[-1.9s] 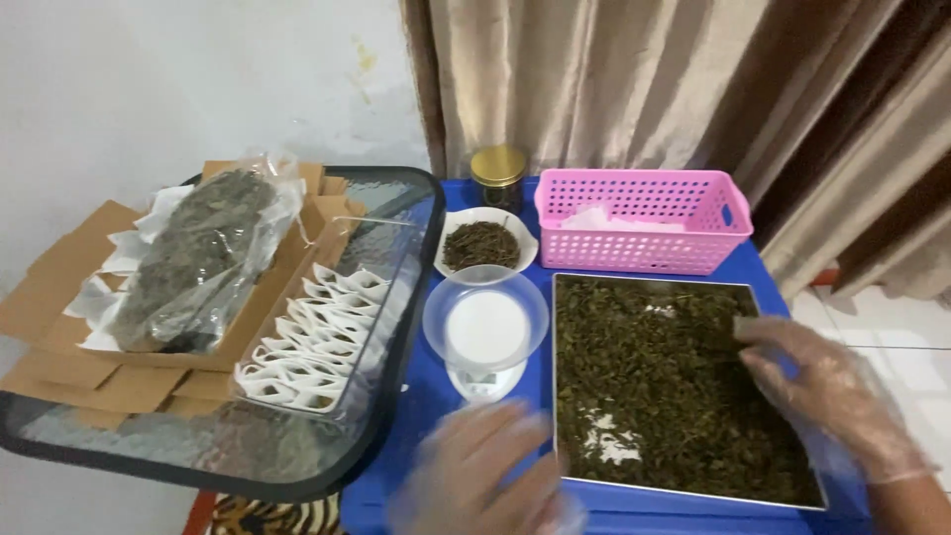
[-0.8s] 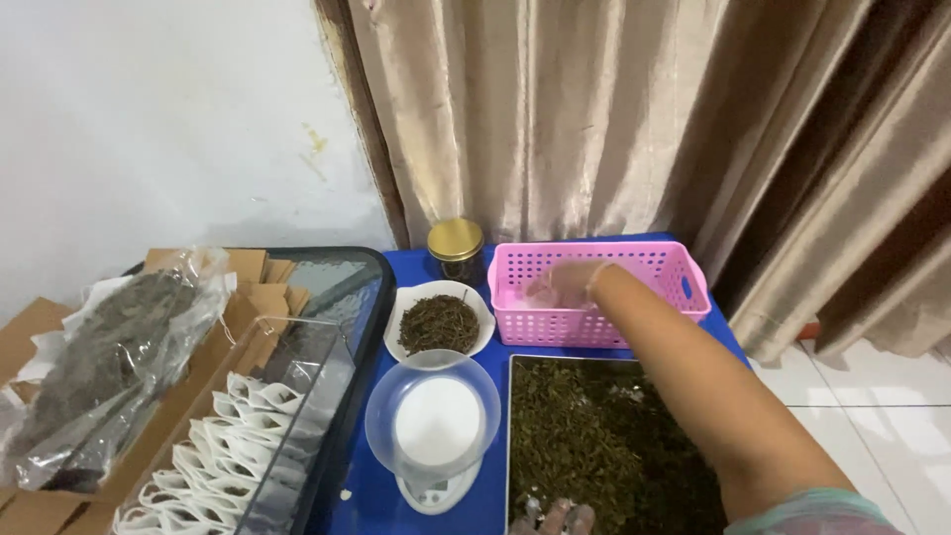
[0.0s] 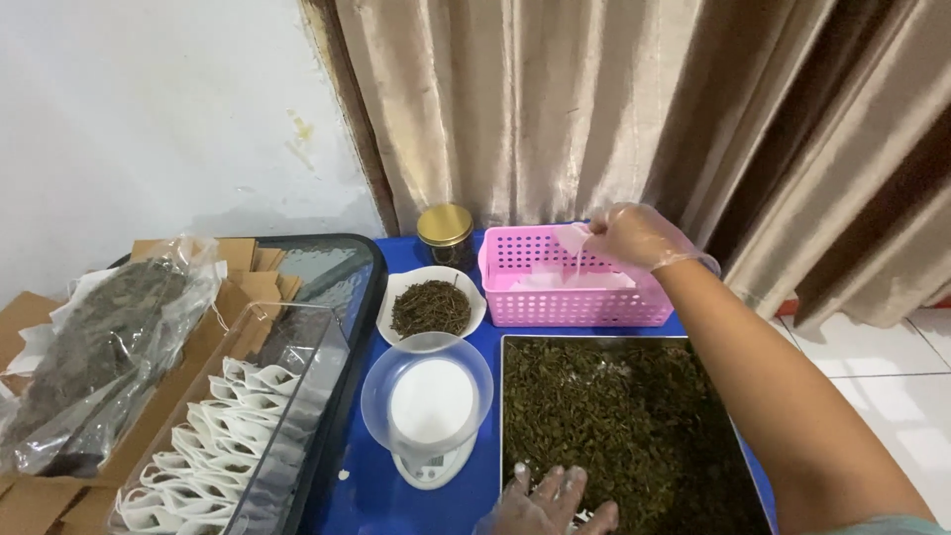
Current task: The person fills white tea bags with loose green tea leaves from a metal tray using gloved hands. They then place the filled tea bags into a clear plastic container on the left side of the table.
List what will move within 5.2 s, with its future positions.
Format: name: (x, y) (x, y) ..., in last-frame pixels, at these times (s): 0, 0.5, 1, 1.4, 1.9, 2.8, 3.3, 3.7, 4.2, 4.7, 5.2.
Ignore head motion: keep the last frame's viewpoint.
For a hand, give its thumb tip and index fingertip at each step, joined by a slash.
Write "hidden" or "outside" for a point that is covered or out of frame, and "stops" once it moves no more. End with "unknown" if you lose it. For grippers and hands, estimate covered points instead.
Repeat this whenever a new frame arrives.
white tea bag: (574, 238) (637, 248) (594, 385) (573, 386) (599, 371) (588, 381) (585, 397) (589, 396) (591, 397) (587, 397) (590, 410)
left hand: (608, 534)/(606, 497) (611, 457)/(601, 387) (584, 393)/(563, 352) (571, 391)/(552, 355) (595, 407)/(597, 401) (586, 400)/(590, 399) (593, 402)/(589, 401) (597, 400)/(599, 400) (604, 403)/(598, 409) (595, 398)/(577, 423) (577, 416)/(575, 425)
right hand: (598, 245)/(606, 259) (633, 242)/(625, 253) (610, 364)/(599, 373) (611, 375)/(590, 381) (612, 377)/(619, 389) (613, 377)/(593, 401) (599, 412)/(585, 391) (604, 408)/(586, 389) (608, 400)/(593, 398) (615, 406)/(589, 401) (587, 414)/(608, 437)

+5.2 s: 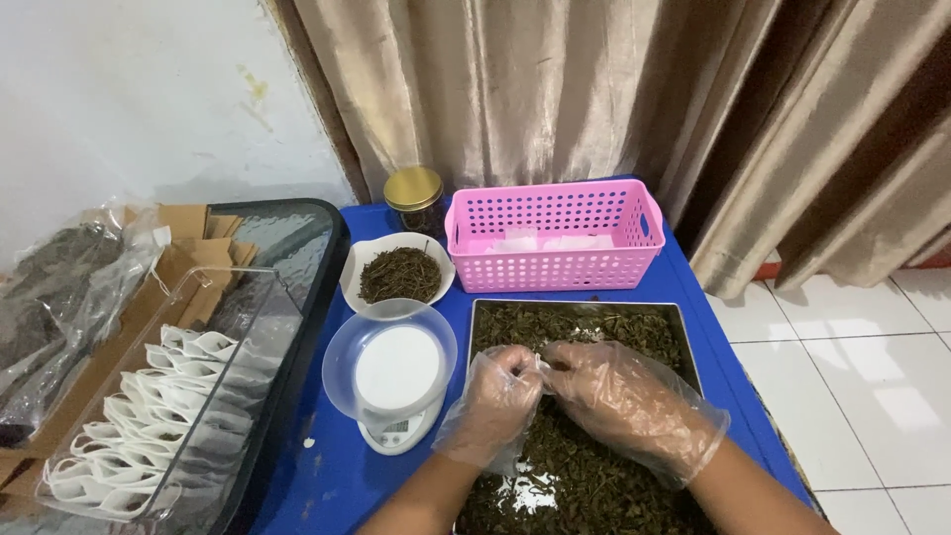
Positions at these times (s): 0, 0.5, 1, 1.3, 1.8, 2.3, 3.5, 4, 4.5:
white tea bag: (542, 370) (546, 364) (550, 378) (534, 360) (498, 338) (487, 336) (489, 339) (490, 337) (499, 341)
left hand: (530, 377)/(528, 386) (555, 387)/(548, 333) (542, 424)/(556, 409) (537, 375)/(549, 374) (521, 344)/(510, 337) (510, 339)/(504, 334) (513, 340)/(508, 339) (515, 340)/(509, 333) (523, 348)/(516, 343)
right hand: (538, 373)/(559, 396) (546, 384)/(549, 371) (537, 396)/(563, 398) (578, 355)/(549, 333) (585, 422)/(559, 408) (541, 459)/(508, 401) (635, 346)/(648, 337) (610, 370)/(610, 368) (597, 363)/(582, 354)

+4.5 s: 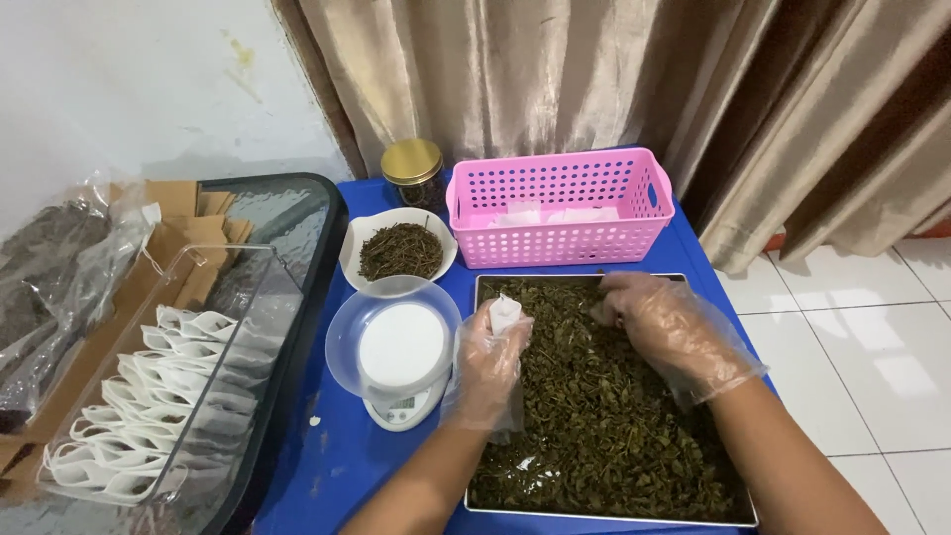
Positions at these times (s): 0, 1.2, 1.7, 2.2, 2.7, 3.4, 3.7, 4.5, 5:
white tea bag: (505, 315) (553, 341) (554, 341) (553, 343) (550, 345) (549, 348) (549, 349) (548, 348) (552, 330)
pinch of green tea leaves: hidden (580, 315) (577, 319) (570, 323) (563, 334) (559, 339) (559, 337) hidden hidden
left hand: (530, 321)/(523, 316) (572, 354)/(562, 342) (575, 354)/(567, 342) (577, 355)/(564, 339) (579, 357)/(567, 340) (594, 359)/(565, 339) (586, 360)/(566, 346) (579, 371)/(564, 344) (557, 337)/(557, 326)
right hand: (606, 335)/(590, 327) (581, 327)/(574, 321) (571, 328)/(567, 308) (568, 337)/(564, 320) (570, 339)/(563, 324) (574, 345)/(562, 333) (572, 336)/(565, 326) (568, 350)/(557, 345) (565, 337)/(553, 330)

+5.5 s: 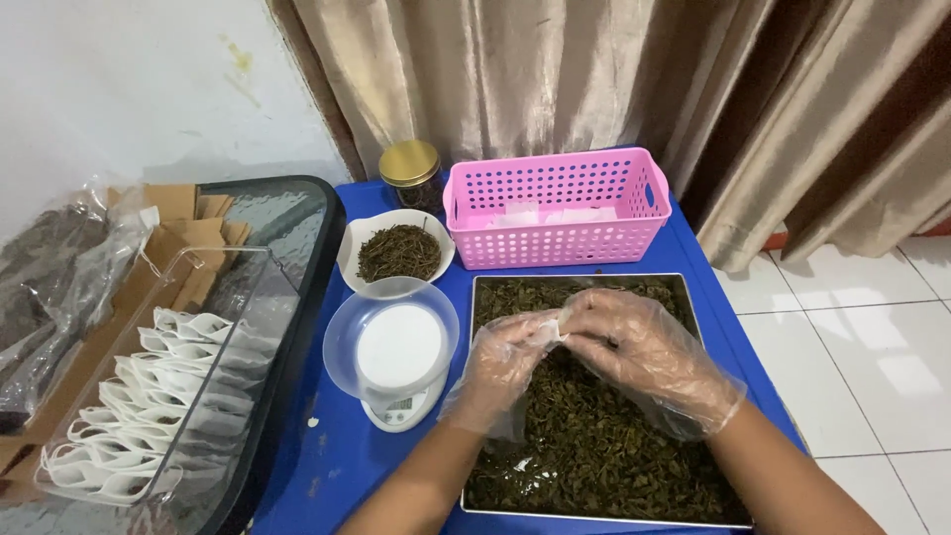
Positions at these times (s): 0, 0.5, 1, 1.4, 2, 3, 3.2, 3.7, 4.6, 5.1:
pinch of green tea leaves: hidden hidden hidden hidden hidden hidden (584, 305) (572, 316) (573, 322) (569, 331)
left hand: (564, 332)/(556, 312) (547, 339)/(542, 315) (554, 340)/(550, 319) (550, 337)/(545, 318) (574, 358)/(564, 324) (559, 348)/(546, 321) (562, 353)/(550, 325) (566, 357)/(562, 326) (552, 361)/(561, 334) (559, 360)/(569, 336)
right hand: (565, 339)/(553, 334) (572, 321)/(572, 305) (558, 335)/(560, 326) (565, 330)/(564, 318) (572, 332)/(572, 327) (595, 311)/(583, 299) (591, 304)/(580, 284) (585, 316)/(574, 304) (585, 321)/(575, 308) (576, 328)/(562, 320)

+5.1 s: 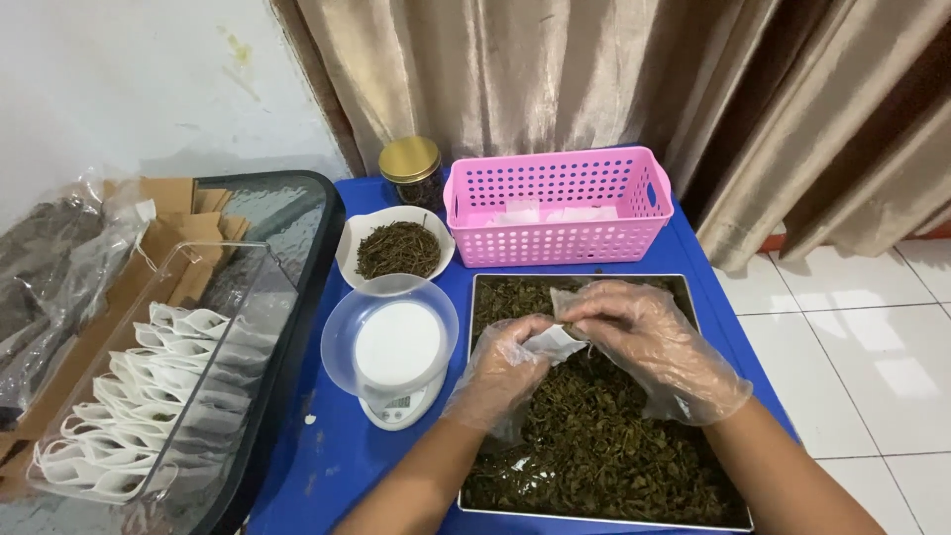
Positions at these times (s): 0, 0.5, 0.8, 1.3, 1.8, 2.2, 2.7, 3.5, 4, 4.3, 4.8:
white tea bag: (554, 343) (546, 339) (554, 336) (544, 340) (547, 326) (543, 338) (535, 326) (533, 321) (545, 335) (548, 338) (551, 343)
left hand: (559, 359)/(569, 335) (563, 355)/(553, 315) (548, 335)/(546, 313) (549, 338)/(540, 323) (565, 360)/(553, 336) (569, 353)/(559, 334) (549, 337)/(543, 318) (537, 342)/(531, 306) (539, 361)/(545, 330) (552, 365)/(554, 339) (551, 366)/(554, 338)
right hand: (577, 327)/(563, 319) (560, 342)/(552, 331) (569, 327)/(567, 322) (559, 353)/(547, 343) (573, 330)/(563, 323) (572, 336)/(552, 336) (600, 304)/(594, 300) (595, 315)/(581, 301) (587, 317)/(575, 308) (583, 327)/(574, 306) (582, 328)/(572, 319)

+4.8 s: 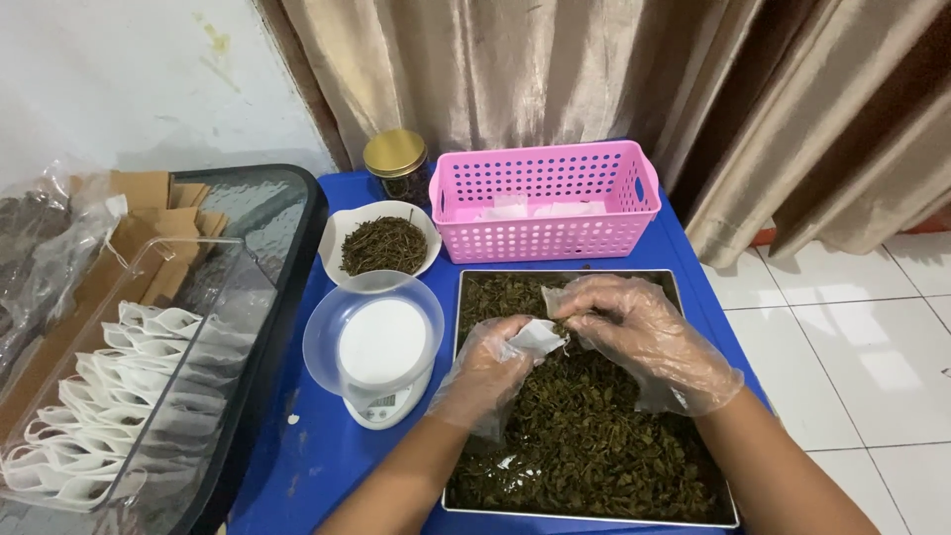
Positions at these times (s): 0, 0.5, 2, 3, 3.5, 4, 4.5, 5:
left hand: (538, 363)/(541, 333) (536, 368)/(546, 343) (550, 343)/(546, 321) (544, 332)/(554, 320) (535, 324)/(535, 314) (529, 325)/(521, 321) stops
right hand: (567, 324)/(557, 315) (563, 334)/(560, 324) (563, 307)/(563, 325) (555, 318)/(551, 327) (562, 318)/(551, 302) (560, 325)/(548, 322) (554, 348)/(538, 339) (560, 341)/(562, 338)

